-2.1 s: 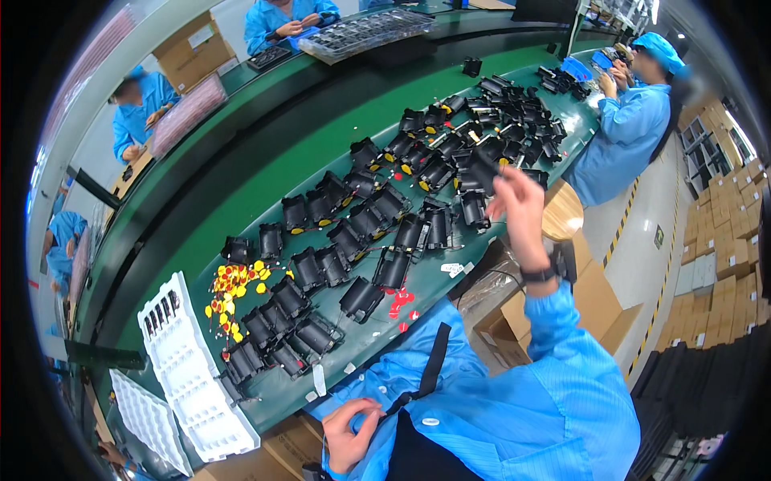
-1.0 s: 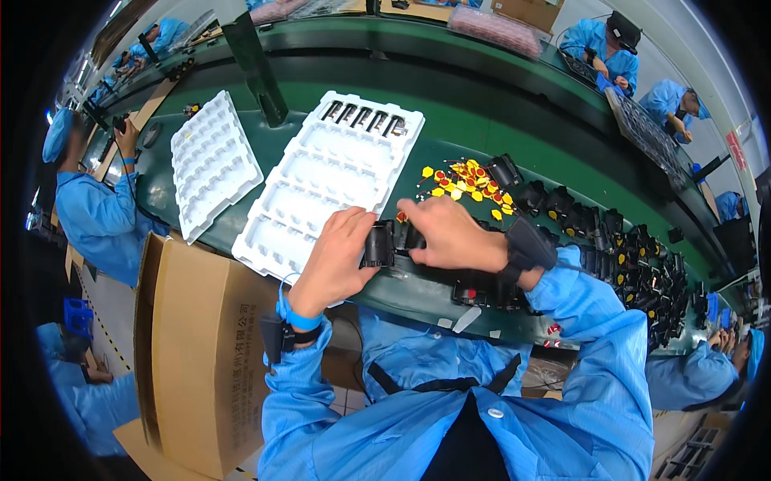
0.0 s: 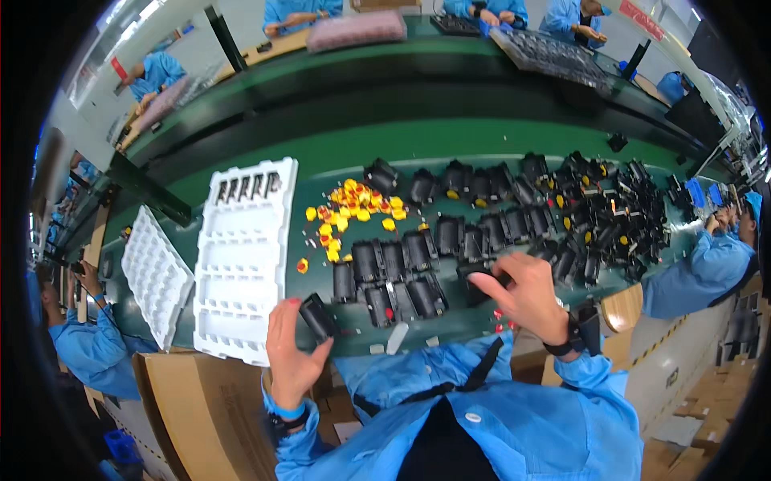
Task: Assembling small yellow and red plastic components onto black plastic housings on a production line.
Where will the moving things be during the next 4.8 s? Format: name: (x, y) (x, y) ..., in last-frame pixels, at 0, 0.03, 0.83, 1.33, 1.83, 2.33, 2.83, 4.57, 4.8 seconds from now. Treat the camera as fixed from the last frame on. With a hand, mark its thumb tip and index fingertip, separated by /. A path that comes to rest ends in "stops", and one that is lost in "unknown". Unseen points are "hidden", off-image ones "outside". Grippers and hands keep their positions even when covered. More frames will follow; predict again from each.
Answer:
black housing with yellow piece: (318, 317) (318, 318) (440, 133) (371, 137) stops
black housing with yellow piece: (475, 284) (478, 284) (502, 123) (482, 126) stops
small black and silver component: (272, 183) (272, 183) (272, 183) (275, 182) (278, 180) (274, 174) (292, 336) (437, 133) (418, 135)
small white tape strip: hidden hidden hidden hidden hidden hidden (292, 347) (339, 337) (379, 330)
left hand: (320, 332)/(292, 293) (319, 338)/(290, 296) (437, 146)/(438, 119) (301, 145)/(273, 168) (285, 332)/(271, 315) (284, 328)/(272, 313) (310, 338)/(311, 321) (346, 343)/(352, 341) (382, 345)/(375, 340)
right hand: (477, 279)/(499, 278) (487, 274)/(504, 273) (511, 128)/(513, 124) (464, 92)/(467, 95) (276, 177)/(277, 171) (270, 165)/(282, 155) (316, 362)/(302, 346) (443, 150)/(428, 126) (443, 342)/(418, 324)

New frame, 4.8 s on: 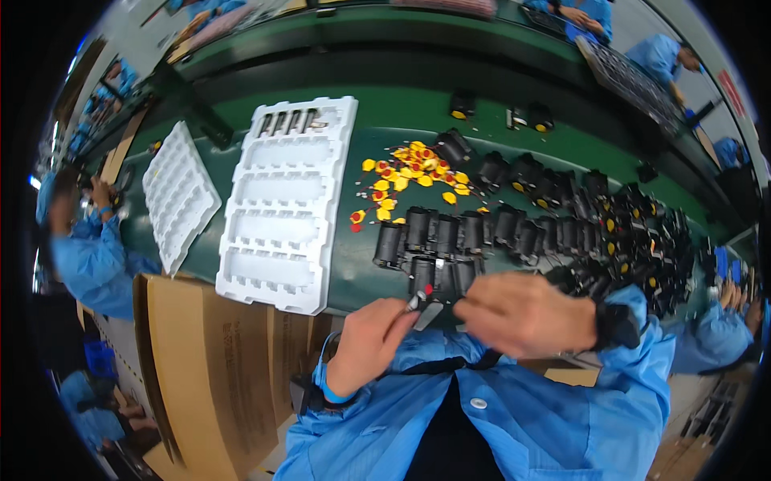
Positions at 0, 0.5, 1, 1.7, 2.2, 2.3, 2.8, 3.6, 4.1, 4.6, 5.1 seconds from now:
white plastic compartment tray: (287, 202) (287, 202) (279, 200) (284, 152) (277, 203) stops
small black and silver component: (311, 119) (311, 119) (311, 119) (311, 119) (311, 119) (311, 119) (321, 113) (412, 336) (461, 327) (466, 316) (406, 245)
small white tape strip: (414, 302) (499, 378) hidden hidden hidden hidden hidden hidden hidden hidden hidden
small white tape strip: hidden hidden hidden hidden hidden hidden hidden hidden (456, 318) (462, 316) (333, 273)
left hand: (414, 318)/(407, 311) (487, 402)/(498, 378) (329, 257)/(303, 230) (309, 145)/(287, 143) (308, 297)/(284, 275) (307, 315)/(283, 294) (348, 402)/(353, 394) (419, 346)/(399, 302) (466, 327)/(469, 316) (465, 330)/(461, 314) (341, 280)/(334, 269)
right hand: (482, 330)/(465, 306) (507, 379)/(511, 373) (514, 385)/(512, 379) (436, 355)/(433, 343) (549, 270)/(549, 255) (434, 172)/(444, 160) (335, 119)/(334, 118) (437, 335)/(408, 325) (469, 352)/(465, 313) (482, 347)/(464, 321) (433, 287)/(407, 258)

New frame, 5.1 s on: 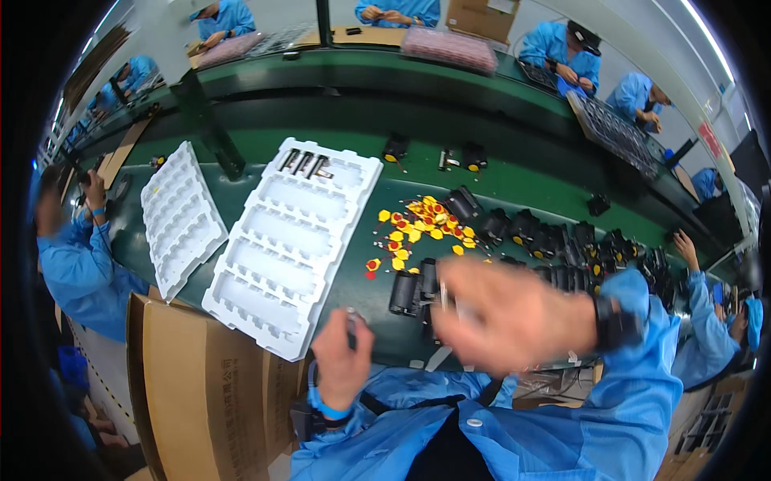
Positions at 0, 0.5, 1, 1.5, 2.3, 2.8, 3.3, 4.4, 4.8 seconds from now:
white plastic compartment tray: (293, 244) (310, 256) (365, 275) (321, 254) (309, 245) (275, 285) (293, 267) (273, 268) (287, 280)
small black and silver component: (443, 296) (358, 142) (306, 143) stops
black plastic housing: (599, 204) (599, 204) (599, 204) (599, 204) (599, 204) (599, 204) (599, 204) (646, 235) (657, 282)
small white tape strip: (353, 317) (456, 350) (525, 364) (567, 370) hidden hidden hidden hidden hidden
left hand: (360, 324)/(355, 314) (313, 324)/(306, 316) (439, 380)/(447, 369) (318, 359)/(310, 350) (325, 325)/(309, 343) (333, 351)/(318, 365) (329, 359)/(322, 354) (335, 351)/(334, 340) (351, 390)/(354, 384)
right hand: (466, 332)/(451, 307) (355, 154)/(354, 129) (451, 392)/(445, 371) (568, 373)/(572, 370) (550, 409)/(546, 400) (522, 422)/(517, 415) unknown

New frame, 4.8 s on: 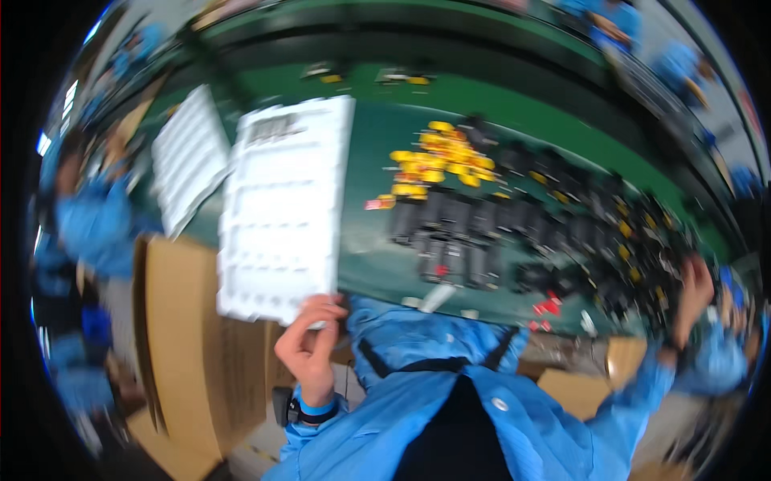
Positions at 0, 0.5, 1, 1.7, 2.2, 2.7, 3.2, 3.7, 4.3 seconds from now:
black housing with yellow piece: (405, 221) (405, 221) (353, 309) (458, 233) (476, 91) (514, 96) stops
black housing with yellow piece: (435, 261) (435, 261) (435, 261) (434, 259) (412, 272) (429, 237) (507, 213) (558, 297) (556, 99)
left hand: (333, 325)/(336, 317) (386, 253)/(384, 236) (365, 339)/(357, 328) (446, 287)/(447, 267) (417, 307)/(419, 294) (442, 278)/(443, 264) (486, 268)/(495, 248) (468, 300)/(470, 281) (458, 304)/(460, 285)
right hand: (689, 263)/(689, 256) (469, 290)/(461, 270) (432, 234)/(440, 221) (479, 232)/(478, 225) (477, 84)/(477, 83) (507, 223)/(498, 205) (547, 260)/(548, 241) (619, 293)/(616, 287) (557, 108)/(560, 104)

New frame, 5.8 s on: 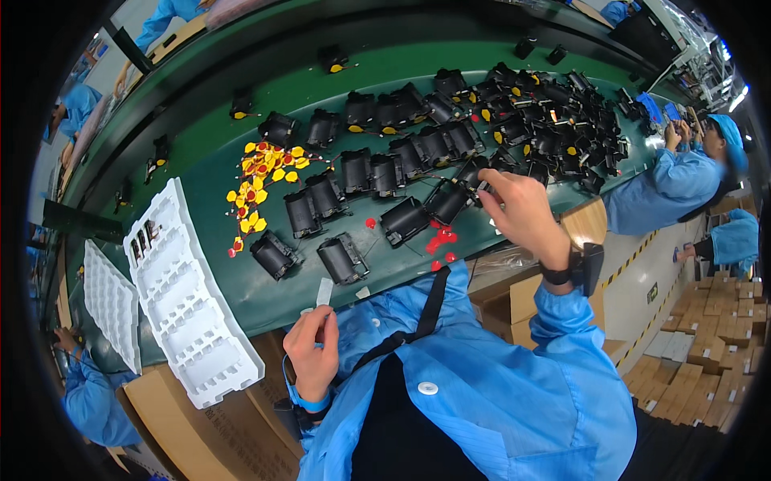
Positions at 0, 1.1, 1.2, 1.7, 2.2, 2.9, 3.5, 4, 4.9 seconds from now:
small black and silver component: (151, 231) (151, 231) (151, 231) (151, 231) (156, 231) (279, 314) (317, 292) (219, 145) (221, 114)
black housing with yellow piece: (475, 176) (476, 56) (421, 38) (376, 49) (323, 67) stops
small white tape strip: hidden hidden hidden hidden hidden (306, 344) (326, 300) (312, 311) (419, 325)
left hand: (331, 317)/(330, 311) (354, 312)/(353, 304) (347, 325)/(345, 317) (225, 366)/(200, 354) (258, 336)/(235, 314) (306, 320)/(291, 303) (337, 291)/(330, 270) (318, 313)/(314, 294) (402, 335)/(408, 317)
right hand: (486, 195)/(484, 180) (491, 80)/(495, 77) (440, 49)/(442, 44) (255, 110)/(252, 107) (164, 224)/(158, 226) (318, 323)/(270, 326) (353, 312)/(305, 294) (254, 150)/(230, 131) (435, 324)/(438, 323)

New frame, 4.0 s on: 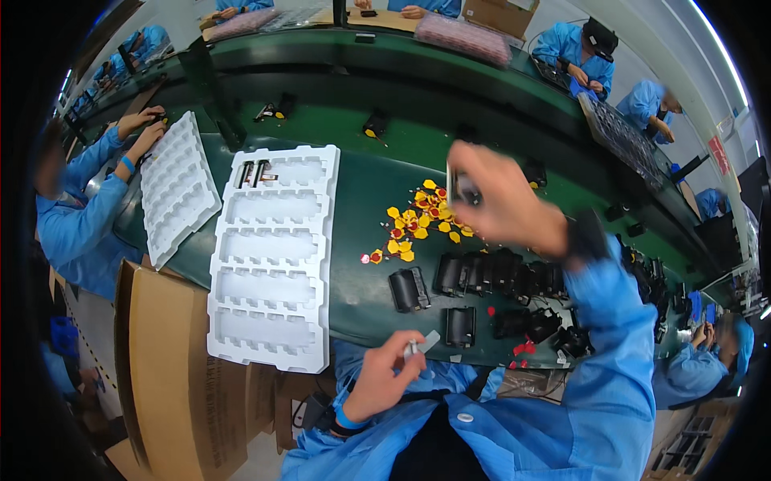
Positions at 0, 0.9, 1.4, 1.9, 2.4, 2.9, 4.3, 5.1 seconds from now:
small black and silver component: (458, 186) (414, 132) stops
small black and silver component: (261, 172) (261, 172) (261, 172) (261, 172) (262, 164) (413, 364) hidden hidden
small white tape strip: (412, 350) (479, 401) hidden hidden hidden hidden hidden hidden
small white tape strip: hidden hidden hidden hidden hidden hidden (358, 377) (445, 415)
left hand: (417, 355)/(423, 339) (463, 402)/(473, 391) (391, 362)/(395, 357) (330, 336)/(319, 310) (332, 344)/(319, 320) (417, 376)/(413, 361) (368, 385)/(368, 382) (431, 413)/(444, 405)
right hand: (464, 206)/(461, 177) (490, 406)/(492, 406) (526, 388)/(525, 391) (345, 195)/(340, 190) (283, 163)/(275, 157) (431, 385)/(396, 369) (296, 127)/(298, 98) (450, 436)/(459, 406)

